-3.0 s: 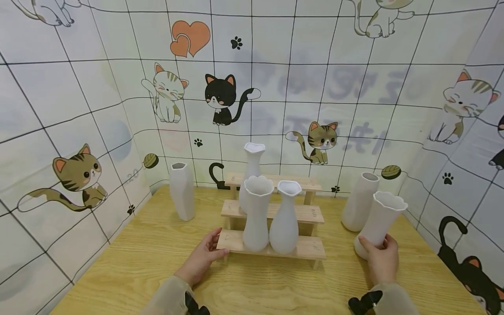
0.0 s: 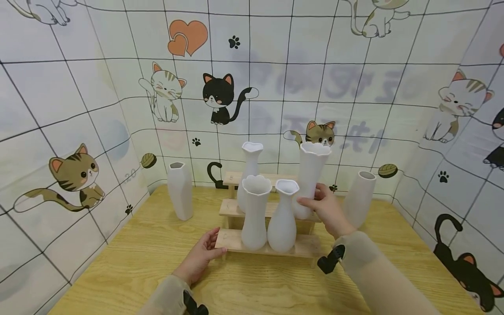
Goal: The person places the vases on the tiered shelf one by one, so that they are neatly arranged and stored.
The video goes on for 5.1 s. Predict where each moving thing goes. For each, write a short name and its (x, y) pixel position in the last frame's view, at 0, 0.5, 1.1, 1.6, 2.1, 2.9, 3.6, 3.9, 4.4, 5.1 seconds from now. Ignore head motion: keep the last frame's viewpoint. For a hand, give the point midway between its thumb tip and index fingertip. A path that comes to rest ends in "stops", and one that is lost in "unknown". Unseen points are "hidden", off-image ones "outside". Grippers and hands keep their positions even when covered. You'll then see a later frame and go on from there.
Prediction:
white vase with wide scalloped rim: (309, 180) (300, 177) (297, 176) stops
right hand: (308, 190) (301, 189) (298, 191) (297, 191) (296, 191) (296, 191) (338, 194) (369, 196) (365, 196) (363, 201)

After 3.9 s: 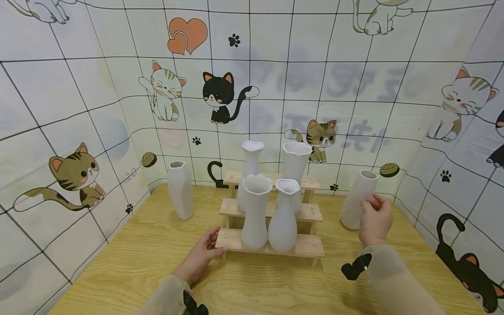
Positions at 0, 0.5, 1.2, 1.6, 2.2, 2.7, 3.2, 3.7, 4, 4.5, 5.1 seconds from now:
white tapered vase with plain round mouth: (358, 199) (359, 198) (359, 198) (359, 198) (359, 195) (357, 179) (352, 155) (331, 144) (321, 144) (313, 144) (310, 142)
right hand: (371, 196) (366, 196) (364, 200) (364, 199) (363, 195) (361, 177) (354, 154) (334, 143) (324, 143) (318, 144) (313, 146)

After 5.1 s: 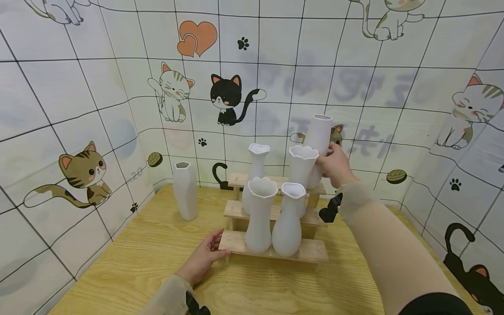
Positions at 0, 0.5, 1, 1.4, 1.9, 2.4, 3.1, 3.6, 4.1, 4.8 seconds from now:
right hand: (320, 150) (320, 150) (319, 150) (319, 150) (318, 150) (318, 150) (318, 150) (317, 151) (325, 160) (335, 188)

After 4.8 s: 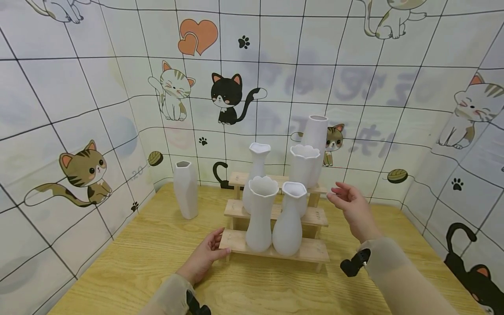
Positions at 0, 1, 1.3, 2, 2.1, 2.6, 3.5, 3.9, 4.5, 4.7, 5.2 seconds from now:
white faceted vase: (186, 190) (186, 190) (186, 190) (186, 190) (186, 190) (186, 190) (186, 191) (185, 191) (185, 191) (184, 191) (188, 179)
left hand: (230, 237) (230, 238) (230, 238) (226, 233) (222, 230) (193, 213) (187, 195) (189, 195) (189, 195) (190, 194) (194, 184)
right hand: (336, 187) (329, 238) (325, 244) (325, 249) stops

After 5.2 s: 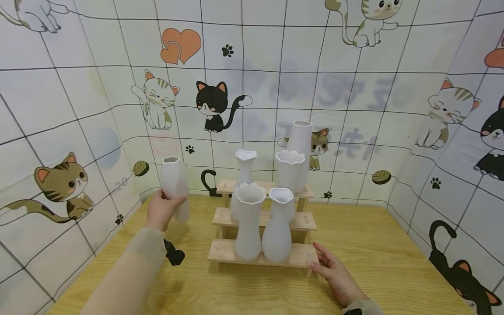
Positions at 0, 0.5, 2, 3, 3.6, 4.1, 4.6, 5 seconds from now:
white faceted vase: (175, 188) (179, 173) (218, 148) (231, 148) stops
left hand: (181, 193) (183, 178) (223, 152) (235, 156) (235, 158) unknown

